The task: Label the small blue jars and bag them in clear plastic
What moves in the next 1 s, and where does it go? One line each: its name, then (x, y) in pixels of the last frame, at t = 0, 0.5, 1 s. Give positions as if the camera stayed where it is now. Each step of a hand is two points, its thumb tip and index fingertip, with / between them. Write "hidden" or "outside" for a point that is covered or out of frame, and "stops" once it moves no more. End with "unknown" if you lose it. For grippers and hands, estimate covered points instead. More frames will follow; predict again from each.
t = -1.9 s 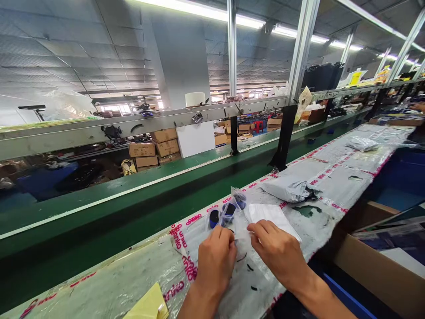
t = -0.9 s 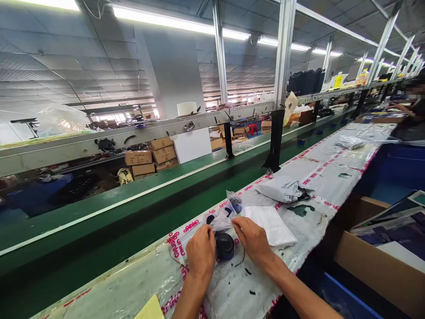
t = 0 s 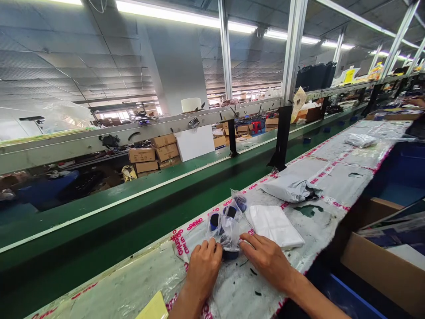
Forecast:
left hand: (213, 251)/(218, 248) (212, 252)/(219, 253) (212, 237)/(215, 249)
right hand: (247, 247)/(241, 247) (243, 252)/(241, 253) (245, 230)/(241, 231)

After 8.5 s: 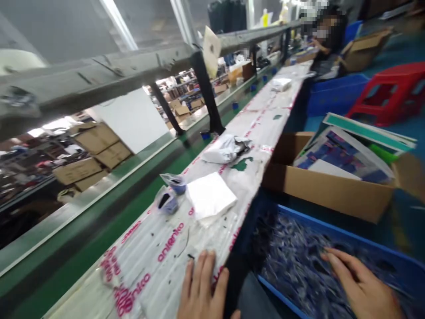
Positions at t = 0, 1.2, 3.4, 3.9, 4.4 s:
small blue jar in clear plastic bag: (167, 203) (162, 219) outside outside outside
left hand: (240, 304)/(226, 271) (217, 276)/(214, 266) unknown
right hand: (332, 262)/(326, 257) (159, 215)/(162, 216) outside outside outside

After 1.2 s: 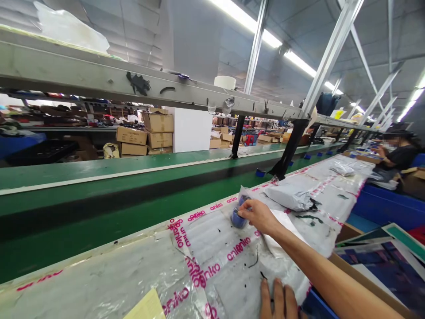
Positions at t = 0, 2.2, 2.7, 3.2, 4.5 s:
small blue jar in clear plastic bag: (238, 217) outside outside outside outside
right hand: (239, 212)/(240, 214) outside outside outside outside

